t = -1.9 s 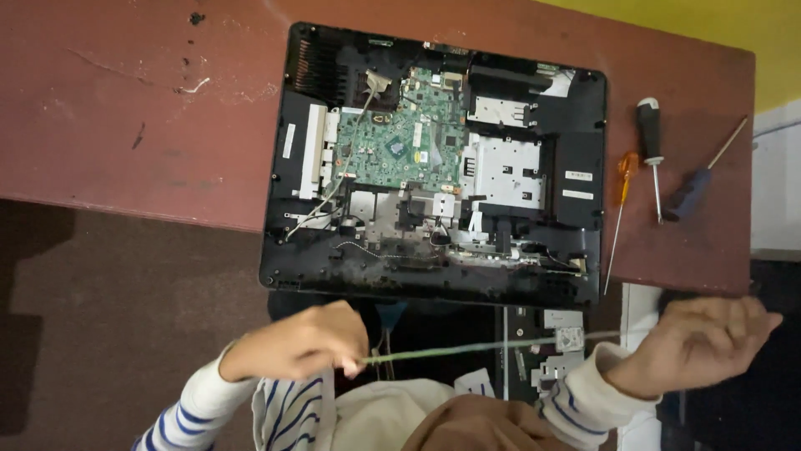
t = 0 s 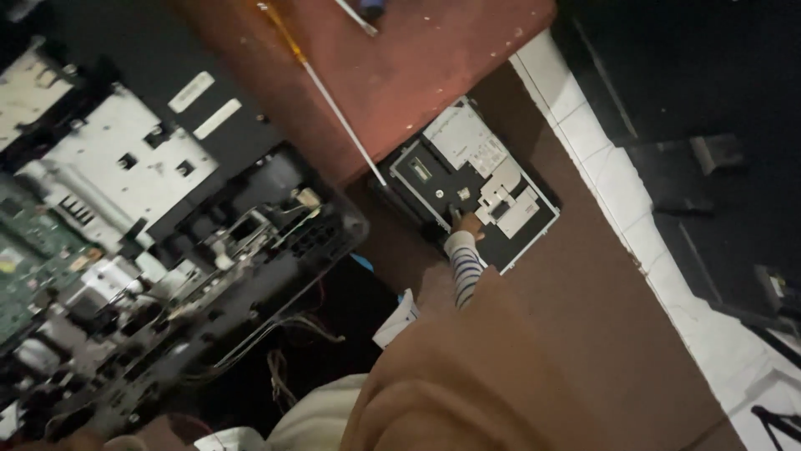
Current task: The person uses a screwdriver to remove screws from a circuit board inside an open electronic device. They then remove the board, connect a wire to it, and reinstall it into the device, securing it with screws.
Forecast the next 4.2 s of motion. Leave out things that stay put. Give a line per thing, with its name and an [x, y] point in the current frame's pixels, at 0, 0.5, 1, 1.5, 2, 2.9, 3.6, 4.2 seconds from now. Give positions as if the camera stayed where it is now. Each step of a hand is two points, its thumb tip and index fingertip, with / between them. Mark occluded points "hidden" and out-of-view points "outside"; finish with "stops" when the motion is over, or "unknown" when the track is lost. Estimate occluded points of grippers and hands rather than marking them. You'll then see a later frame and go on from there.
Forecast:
narrow green circuit board with gray cover: [453, 215] [452, 172] [51, 378] outside outside outside outside outside
right hand: [458, 215]/[459, 214] [448, 179]/[466, 159] [65, 391]/[21, 347] outside outside outside outside outside

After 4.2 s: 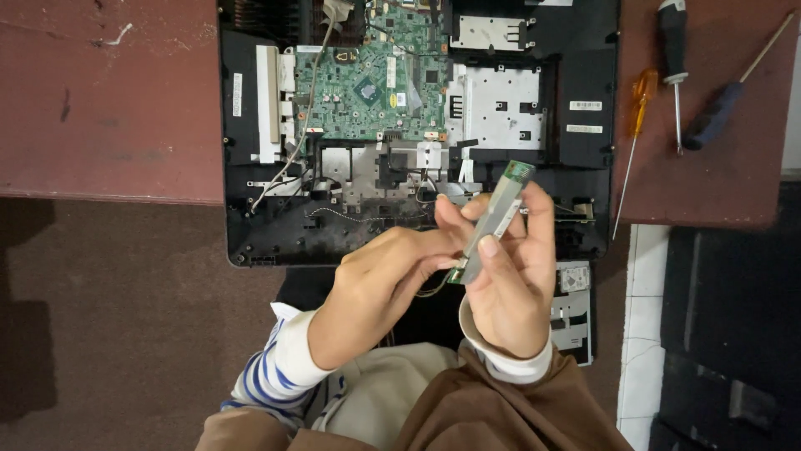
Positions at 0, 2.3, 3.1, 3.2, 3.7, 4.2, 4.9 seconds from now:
thin multicolored wire harness: [429, 292] hidden [545, 67] [545, 70] [551, 67] [549, 69] [535, 76]
narrow green circuit board with gray cover: [492, 222] hidden [396, 166] [397, 173] stops
left hand: [440, 265]/[448, 256] [380, 204]/[388, 187] [307, 164]/[310, 170] [296, 157]/[300, 161] [290, 164]/[282, 164] [227, 135]/[224, 137] [271, 217]/[242, 195]
right hand: [489, 242]/[511, 187] [621, 49]/outside [398, 177]/[378, 161] [399, 181]/[379, 167] stops

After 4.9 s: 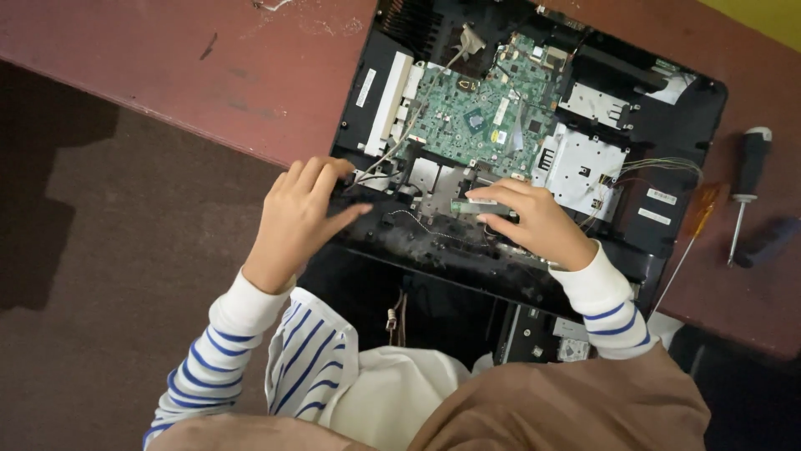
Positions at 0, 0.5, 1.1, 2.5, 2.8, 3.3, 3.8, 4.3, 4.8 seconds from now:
thin multicolored wire harness: [651, 163] [655, 162] [668, 158] [670, 162] [667, 160] [667, 161] [665, 162] stops
left hand: [361, 206]/[347, 179] [340, 198]/[344, 177] [417, 199]/[416, 189] [446, 203]/[442, 201] [446, 203]/[441, 202] [448, 203]/[443, 203] [449, 207]/[445, 206] [451, 208]/[452, 191] [449, 204]/[447, 194]
right hand: [483, 213]/[467, 195] [484, 215]/[470, 197] [490, 218]/[487, 201] [482, 219]/[480, 204] [480, 219]/[479, 204] [480, 219]/[478, 203] [481, 218]/[478, 203] [483, 207]/[483, 191] [478, 208]/[478, 193]

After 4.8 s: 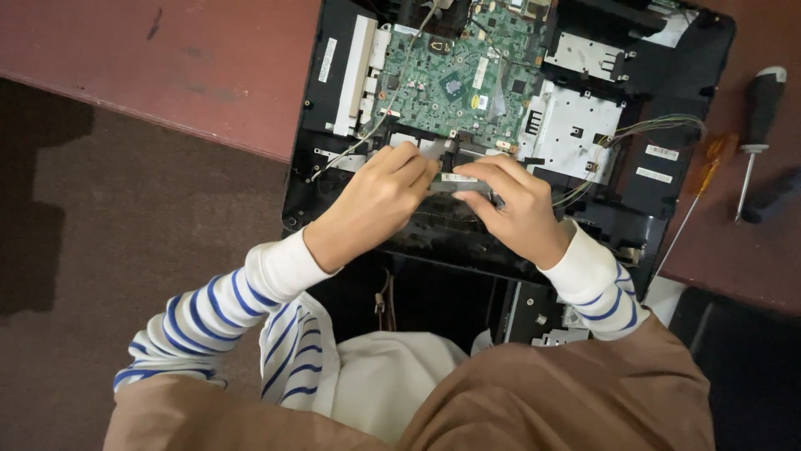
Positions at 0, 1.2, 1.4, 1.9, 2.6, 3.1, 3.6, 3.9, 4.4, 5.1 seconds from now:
thin multicolored wire harness: [653, 120] [610, 132] stops
narrow green circuit board with gray cover: [458, 183] [438, 191] stops
left hand: [427, 183]/[425, 173] [414, 188]/[418, 167] [413, 191]/[415, 173] [412, 197]/[409, 183] [415, 186]/[424, 184] [420, 178]/[421, 185] [421, 178]/[424, 184] [419, 183]/[422, 187] [419, 191]/[419, 183] [422, 193]/[421, 178]
right hand: [457, 185]/[456, 169] [422, 205]/[432, 181] [464, 188]/[464, 171] [477, 205]/[475, 192] [493, 220]/[492, 190] [492, 217]/[491, 194] [491, 216]/[488, 192] [492, 216]/[487, 192] [466, 202]/[463, 191] [445, 198]/[445, 192]

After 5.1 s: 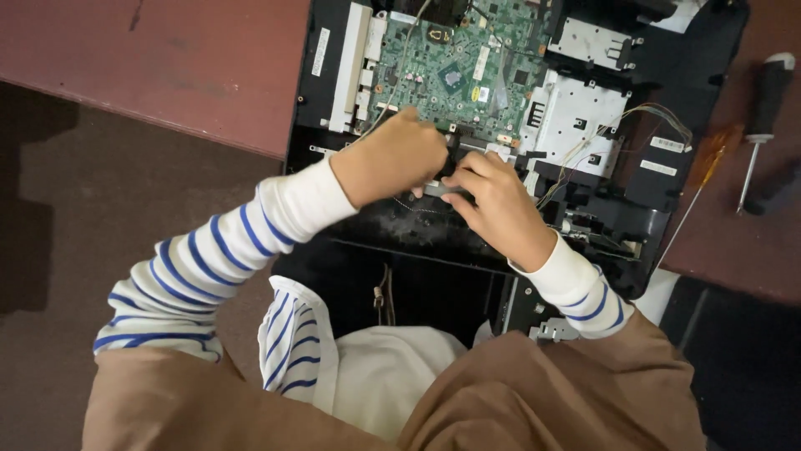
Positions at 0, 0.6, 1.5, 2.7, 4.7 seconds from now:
long screwdriver with orange handle: [702, 187] [702, 187] [702, 187] [702, 187] [686, 435]
left hand: [423, 188]/[421, 173] [362, 129]/[387, 102] outside [362, 212]/[365, 217] [505, 287]/[499, 273]
right hand: [448, 195]/[448, 189] [641, 204]/[648, 175] [717, 238]/[759, 235] [678, 211]/[712, 208] outside

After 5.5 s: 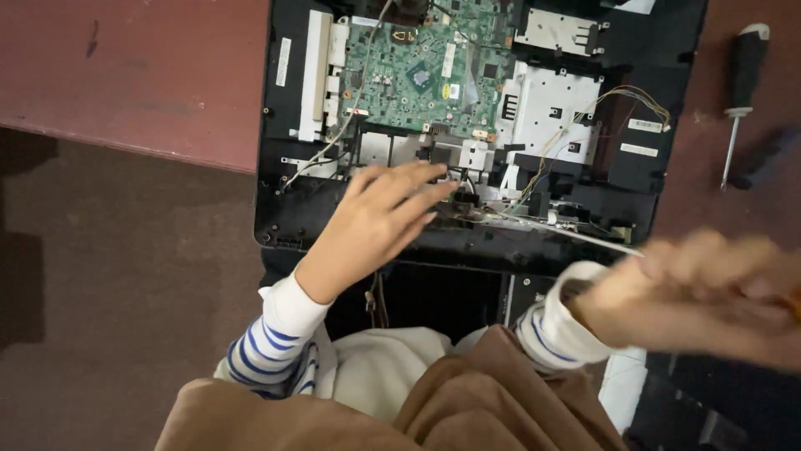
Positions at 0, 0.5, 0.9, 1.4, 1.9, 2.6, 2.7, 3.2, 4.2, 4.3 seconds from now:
long screwdriver with orange handle: [670, 261] [620, 182] [607, 169] [604, 172] [604, 175] [587, 180] [580, 181] [614, 193] [650, 257] [650, 258]
tiny screw: [473, 210] [453, 172] hidden hidden hidden hidden hidden hidden [462, 226] [462, 226]
left hand: [430, 217]/[451, 182] [440, 234]/[441, 193] [435, 230]/[441, 193] [434, 230]/[442, 192] [433, 230]/[442, 193] [433, 230]/[441, 192] [433, 230]/[441, 193] [437, 224]/[440, 196] [464, 225]/[457, 221] [465, 224]/[458, 220]
right hand: [794, 363]/[751, 300] [681, 201]/[627, 183] [668, 187]/[615, 173] [663, 192]/[614, 177] [662, 194]/[613, 179] [631, 202]/[586, 185] [622, 203]/[579, 186] [692, 231]/[630, 202] [796, 307]/[742, 311] [800, 315]/[741, 309]

